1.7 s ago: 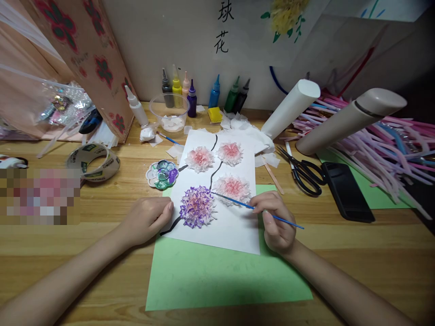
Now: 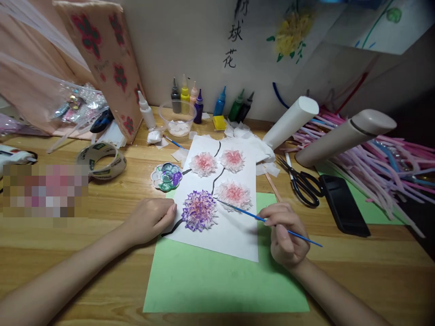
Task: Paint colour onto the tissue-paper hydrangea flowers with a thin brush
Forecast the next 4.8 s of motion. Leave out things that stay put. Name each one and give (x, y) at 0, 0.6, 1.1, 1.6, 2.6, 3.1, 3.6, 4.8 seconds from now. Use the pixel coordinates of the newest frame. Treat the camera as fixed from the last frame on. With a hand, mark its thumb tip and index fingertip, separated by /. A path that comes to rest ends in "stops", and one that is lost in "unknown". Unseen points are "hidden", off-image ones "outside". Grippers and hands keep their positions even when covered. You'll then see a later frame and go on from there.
thin blue paintbrush: (268, 222) (197, 186) (272, 175) (300, 197) (305, 200) (293, 210) (209, 185) (264, 192)
white sheet with tissue-paper hydrangeas: (217, 192) (217, 192) (217, 192) (217, 192) (226, 164) stops
left hand: (177, 206)/(165, 222) (176, 208)/(167, 223) (160, 173)/(163, 194) unknown
right hand: (276, 224)/(263, 225) (196, 186)/(191, 190) (281, 176)/(271, 173) (319, 207)/(313, 202) (323, 208)/(320, 203) (317, 211)/(306, 209) (215, 187)/(205, 189) (281, 186)/(277, 193)

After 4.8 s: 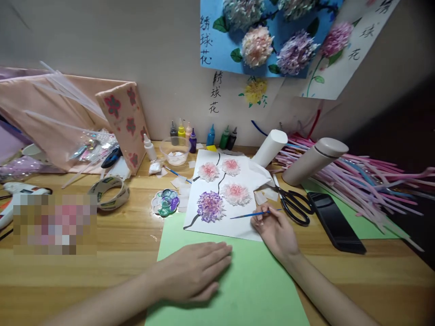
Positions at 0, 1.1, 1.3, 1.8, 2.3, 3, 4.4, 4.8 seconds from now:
thin blue paintbrush: (254, 215) (253, 211) (251, 212) (253, 213) (258, 210) (192, 204) (243, 188) (243, 187)
left hand: (216, 284)/(235, 259) (222, 254)/(232, 245) (221, 253)/(231, 246) (221, 252)/(231, 247) (221, 255)/(230, 252) (222, 259)/(219, 255) (220, 249)/(230, 251) (220, 249)/(230, 251)
right hand: (267, 208)/(266, 215) (253, 214)/(248, 212) (252, 214)/(247, 212) (253, 214)/(248, 214) (258, 212)/(252, 212) (194, 204)/(188, 209) (245, 185)/(238, 191) (245, 184)/(239, 190)

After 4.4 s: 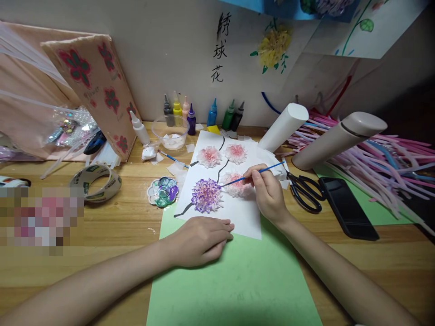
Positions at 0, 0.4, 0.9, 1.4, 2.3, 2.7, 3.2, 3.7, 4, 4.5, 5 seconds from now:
thin blue paintbrush: (252, 175) (251, 174) (237, 188) (195, 196) (266, 205) (261, 204) (262, 201) (265, 202) (263, 203) stops
left hand: (224, 242)/(235, 243) (224, 242)/(235, 243) (223, 242)/(234, 243) (222, 244)/(223, 243) (224, 241)/(235, 242) stops
right hand: (255, 171)/(245, 179) (254, 170)/(246, 177) (239, 188)/(226, 190) (194, 197)/(182, 199) (264, 206)/(258, 204) (259, 205)/(252, 202) stops

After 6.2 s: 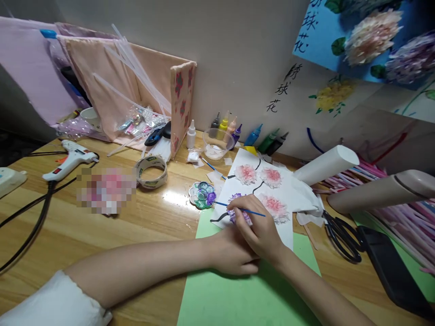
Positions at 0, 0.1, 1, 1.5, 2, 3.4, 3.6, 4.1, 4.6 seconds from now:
thin blue paintbrush: (239, 208) (236, 208) (309, 232) (308, 227) (310, 229) (277, 219) (306, 225) (302, 228) (302, 227)
left hand: (257, 267)/(255, 258) (257, 267)/(255, 257) (261, 258)/(269, 263) (261, 258)/(270, 263) (262, 258)/(269, 263) (258, 262)/(259, 263) (258, 260)/(263, 264) (261, 257)/(269, 262) (261, 257)/(269, 262)
right hand: (235, 209)/(227, 212) (236, 210)/(228, 212) (307, 230)/(298, 228) (308, 227)/(299, 226) (308, 227)/(299, 225) (276, 219)/(264, 216) (307, 224)/(299, 223) (303, 226)/(293, 225) (304, 226)/(294, 224)

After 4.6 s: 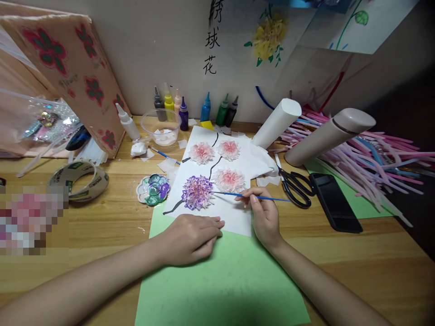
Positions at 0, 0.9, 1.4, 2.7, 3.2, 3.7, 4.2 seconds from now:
right hand: (252, 195)/(244, 196) (251, 195)/(243, 195) (259, 196)/(249, 196) (261, 195)/(246, 195) (255, 193)/(241, 193) stops

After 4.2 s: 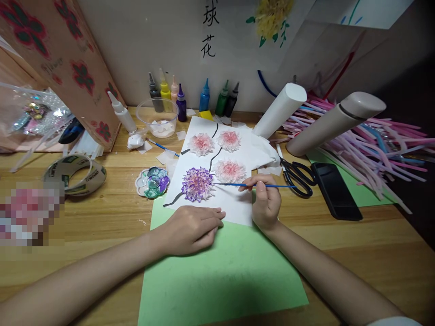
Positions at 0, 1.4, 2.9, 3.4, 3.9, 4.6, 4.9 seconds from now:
right hand: (258, 182)/(245, 185) (259, 189)/(249, 189) (253, 190)/(242, 191) (251, 187)/(240, 189) (252, 186)/(241, 188) (250, 185)/(240, 187) (258, 186)/(247, 187)

